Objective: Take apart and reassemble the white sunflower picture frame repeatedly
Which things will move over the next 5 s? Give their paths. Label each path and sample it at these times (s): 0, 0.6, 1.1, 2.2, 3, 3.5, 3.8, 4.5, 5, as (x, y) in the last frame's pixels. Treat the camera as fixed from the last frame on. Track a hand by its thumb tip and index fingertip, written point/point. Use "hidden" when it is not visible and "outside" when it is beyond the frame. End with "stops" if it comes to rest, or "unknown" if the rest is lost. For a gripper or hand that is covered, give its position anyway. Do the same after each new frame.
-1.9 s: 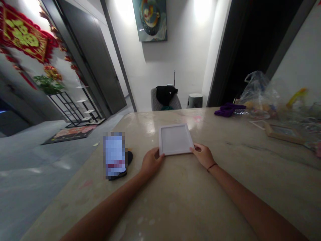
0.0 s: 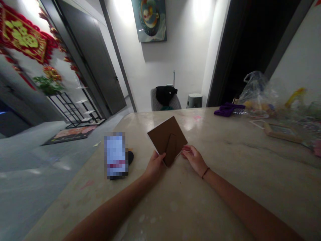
white picture frame: (168, 139) (172, 142) (176, 145) (182, 153) (180, 152) stops
brown backing board with stand: (168, 140) (170, 140) (176, 144) (182, 153) (180, 151) (180, 151) stops
left hand: (166, 152)/(165, 144) (170, 156)/(173, 149) (160, 148)/(156, 142) (166, 155)/(165, 152) (166, 154)/(167, 149) (167, 153)/(160, 151) (166, 153)/(160, 150) (166, 153)/(168, 151) (164, 151)/(163, 152)
right hand: (183, 150)/(184, 148) (184, 151)/(191, 148) (191, 145)/(196, 144) (197, 147)/(195, 144) (185, 152)/(186, 146) (185, 152)/(186, 145) (186, 151)/(186, 144) (185, 151)/(187, 145) (195, 145)/(193, 141)

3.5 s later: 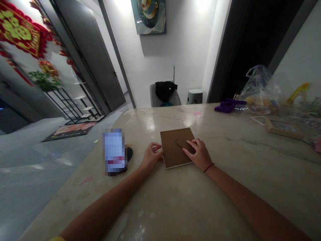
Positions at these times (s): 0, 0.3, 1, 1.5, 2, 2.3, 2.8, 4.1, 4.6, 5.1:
brown backing board with stand: (179, 147) (179, 146) (180, 146) (177, 145) (173, 144) (167, 142) (168, 140) (211, 138) stops
sunflower picture: hidden hidden hidden hidden (192, 142) (189, 144) (177, 160) (176, 150) (176, 146) (176, 147)
left hand: (166, 149)/(159, 147) (165, 149)/(159, 147) (165, 149)/(167, 147) (163, 148)/(162, 149) (158, 145)/(157, 148) (151, 143)/(152, 146) (152, 143)/(152, 146) (162, 152)/(160, 145) (161, 145)/(158, 140) (159, 145)/(158, 140)
right hand: (184, 149)/(185, 142) (185, 148)/(186, 141) (184, 147)/(186, 141) (194, 141)/(192, 138) (196, 141)/(195, 136) (196, 141)/(194, 137) (186, 145)/(185, 143) (202, 140)/(201, 139) (196, 142)/(192, 136) (194, 142)/(191, 137)

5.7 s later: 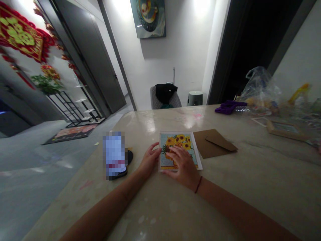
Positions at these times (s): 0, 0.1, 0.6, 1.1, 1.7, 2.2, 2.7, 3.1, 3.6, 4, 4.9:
sunflower picture: (178, 150) (179, 150) (178, 146) (175, 146) (178, 135) (171, 145) (184, 156) (179, 145) (190, 144) (183, 153) (181, 154)
left hand: (162, 149)/(160, 144) (162, 149)/(160, 144) (161, 148)/(160, 143) (165, 152)/(165, 152) (166, 155)/(163, 144) (161, 158)/(169, 148) (171, 169)/(171, 162) (160, 149)/(157, 145) (165, 155)/(162, 148) (163, 156)/(163, 150) (173, 161)/(167, 149)
right hand: (164, 172)/(165, 154) (163, 173)/(164, 155) (180, 149)/(176, 150) (178, 151)/(174, 149) (191, 142)/(191, 142) (188, 144)/(184, 147) (181, 154)/(176, 152) (193, 142)/(191, 139) (203, 139)/(200, 138) (194, 144)/(192, 139) (209, 142)/(211, 135)

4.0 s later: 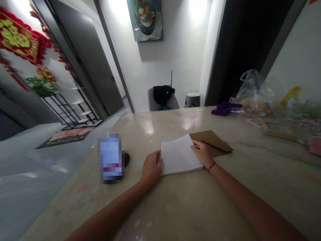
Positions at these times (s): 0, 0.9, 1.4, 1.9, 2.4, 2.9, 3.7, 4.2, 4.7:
white picture frame: (180, 157) (178, 157) (178, 157) (177, 157) (177, 157) (179, 158) (175, 150) (170, 143) (170, 139)
brown backing board with stand: (211, 143) (207, 144) (205, 132) (177, 155) (176, 156) (178, 156) (174, 149) (170, 143) (170, 139)
sunflower picture: (180, 155) (178, 157) (178, 156) (163, 168) hidden hidden hidden hidden hidden
left hand: (160, 159)/(160, 152) (170, 163)/(164, 151) (169, 179)/(161, 149) (171, 180)/(162, 147) (173, 179)/(166, 154) (173, 179)/(173, 159) (170, 169)/(168, 155) (162, 157)/(163, 151) (155, 153)/(158, 151)
right hand: (191, 146)/(189, 140) (206, 143)/(208, 137) (211, 135)/(208, 129) (181, 153)/(178, 150) (179, 155)/(176, 152) (181, 153)/(179, 147) (188, 150)/(187, 139) (184, 153)/(182, 148) (185, 150)/(182, 146)

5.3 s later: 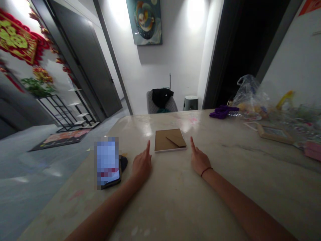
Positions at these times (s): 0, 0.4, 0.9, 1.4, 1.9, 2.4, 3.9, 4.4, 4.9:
white picture frame: (170, 140) (170, 140) (173, 152) (182, 147) (176, 148) (176, 151) (169, 144) (173, 148) (169, 145)
brown backing board with stand: (170, 139) (170, 139) (173, 151) (182, 146) hidden hidden hidden hidden hidden
sunflower picture: hidden hidden hidden hidden (176, 148) (176, 150) (169, 143) (172, 148) (169, 144)
left hand: (149, 155)/(146, 141) (157, 157)/(156, 150) (161, 163)/(158, 164) (171, 174)/(174, 161) (152, 152)/(159, 149) (163, 166)/(161, 155) (158, 156)/(156, 154) (156, 159)/(155, 154) (157, 164)/(154, 146)
right hand: (194, 153)/(192, 137) (187, 152)/(188, 142) (188, 153)/(190, 157) (181, 152)/(185, 148) (179, 161)/(175, 151) (179, 165)/(183, 149) (185, 150)/(187, 152) (187, 155)/(188, 150) (185, 157)/(186, 150)

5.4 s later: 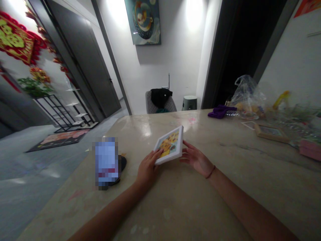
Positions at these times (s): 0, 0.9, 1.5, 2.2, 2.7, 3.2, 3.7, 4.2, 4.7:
white picture frame: (169, 145) (164, 145) (179, 154) (178, 157) (180, 156) (179, 158) (170, 153) (169, 155) (168, 157)
brown backing board with stand: hidden (165, 146) (179, 153) (178, 156) (180, 155) (179, 156) (170, 150) (169, 152) (168, 154)
left hand: (156, 165)/(162, 150) (169, 165)/(174, 164) (161, 157)/(165, 155) (162, 163)/(166, 158) (163, 161)/(165, 156) (167, 165)/(164, 159) (166, 163)/(162, 154) (165, 165)/(163, 157) (155, 155)/(153, 150)
right hand: (187, 150)/(181, 142) (180, 153)/(186, 145) (194, 144)/(194, 140) (188, 148)/(187, 141) (190, 147)/(190, 140) (190, 146)/(191, 138) (167, 178)/(166, 158) (168, 171)/(163, 160) (168, 175)/(162, 166)

